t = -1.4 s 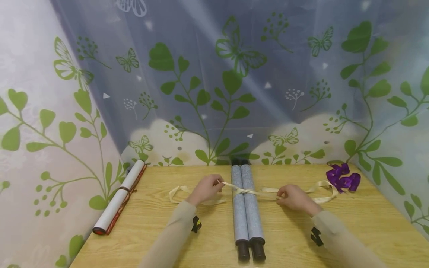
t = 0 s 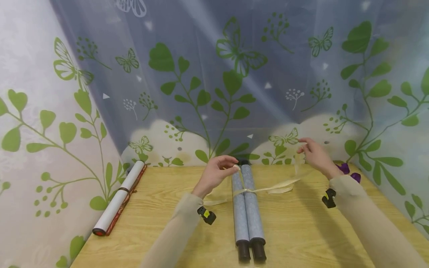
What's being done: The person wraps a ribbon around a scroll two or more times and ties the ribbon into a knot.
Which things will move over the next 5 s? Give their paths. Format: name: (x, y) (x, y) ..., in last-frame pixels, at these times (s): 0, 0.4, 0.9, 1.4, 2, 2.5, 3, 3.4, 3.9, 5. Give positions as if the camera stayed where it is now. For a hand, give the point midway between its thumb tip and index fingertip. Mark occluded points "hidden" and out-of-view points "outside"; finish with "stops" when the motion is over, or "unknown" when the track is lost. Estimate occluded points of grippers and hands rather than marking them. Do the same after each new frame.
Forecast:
cream ribbon: (249, 191) (249, 190) (248, 187) (246, 186) (245, 187) (245, 187) (245, 185) (244, 186) (238, 188) (236, 190)
left hand: (237, 164) (239, 166) (238, 166) (238, 168) (239, 167) (238, 164) (231, 170) (227, 185) (217, 155) (219, 160)
right hand: (296, 142) (268, 140) (247, 126) (237, 140) (236, 157) (236, 163) stops

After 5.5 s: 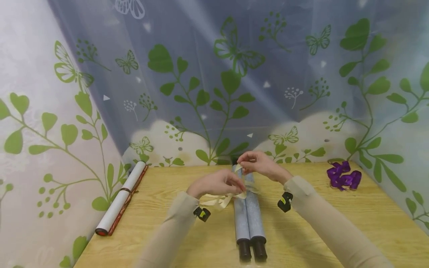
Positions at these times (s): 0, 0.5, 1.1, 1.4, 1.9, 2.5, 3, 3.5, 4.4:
cream ribbon: (238, 194) (236, 196) (237, 194) (237, 194) (238, 194) (245, 190) (247, 189) (244, 190) (248, 190)
left hand: (241, 187) (242, 180) (238, 167) (238, 166) stops
right hand: (238, 163) (239, 162) (237, 162) (244, 161) (245, 205) (250, 186) (270, 181) (250, 192) (262, 182)

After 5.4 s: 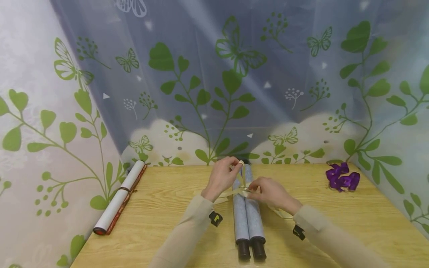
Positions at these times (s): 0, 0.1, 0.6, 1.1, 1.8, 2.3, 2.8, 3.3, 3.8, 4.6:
left hand: (241, 163) (241, 163) (241, 163) (239, 161) (239, 162) (238, 163) (239, 163) (228, 169) (216, 174) (203, 185)
right hand: (248, 190) (245, 192) (243, 184) (250, 182) (251, 184) (249, 182) (248, 182) (253, 177) (265, 173) (273, 174)

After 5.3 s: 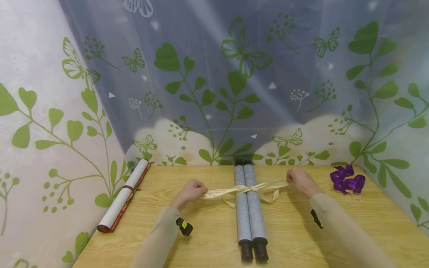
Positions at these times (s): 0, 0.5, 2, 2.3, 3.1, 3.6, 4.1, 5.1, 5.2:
blue-gray scroll with dark ends: (249, 208) (249, 208) (249, 208) (249, 208) (249, 208) (249, 208) (248, 209) (241, 209) (240, 209)
left hand: (204, 189) (203, 194) (215, 168) (216, 170) (230, 182) (243, 192) (247, 191) (240, 192) (239, 193)
right hand: (284, 178) (293, 181) (285, 170) (285, 178) (276, 187) (267, 189) (258, 190) (252, 193) (251, 194)

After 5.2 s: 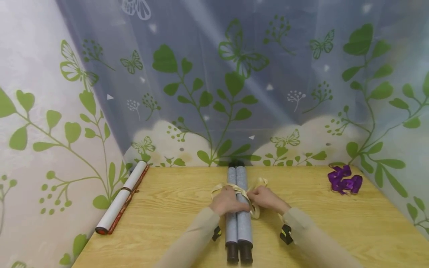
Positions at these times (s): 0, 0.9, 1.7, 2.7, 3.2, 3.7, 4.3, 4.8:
blue-gray scroll with dark ends: (238, 210) (208, 209) (182, 208) (151, 207) (148, 207) stops
cream ribbon: (240, 191) (220, 194) (195, 194) (168, 195) (165, 194) (165, 193) (161, 194) (161, 194)
left hand: (237, 194) (211, 194) (186, 196) (158, 196) (154, 196) (156, 197) (173, 182) (190, 182)
right hand: (249, 194) (253, 190) (256, 189) (256, 190) (258, 189) (270, 187) (296, 181) (320, 176)

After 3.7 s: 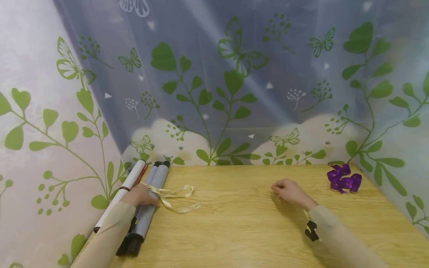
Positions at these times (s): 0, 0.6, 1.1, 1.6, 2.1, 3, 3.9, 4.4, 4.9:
purple ribbon: (344, 179) (344, 179) (344, 179) (345, 177) (342, 177) (287, 186) (265, 193) (277, 198) (271, 198)
left hand: (155, 197) (172, 181) (190, 181) (197, 183) (203, 183) (232, 186) (247, 203) (220, 202) (190, 193)
right hand: (269, 186) (296, 179) (320, 175) (320, 183) (315, 182) (269, 172) (260, 161) (294, 157) (317, 164)

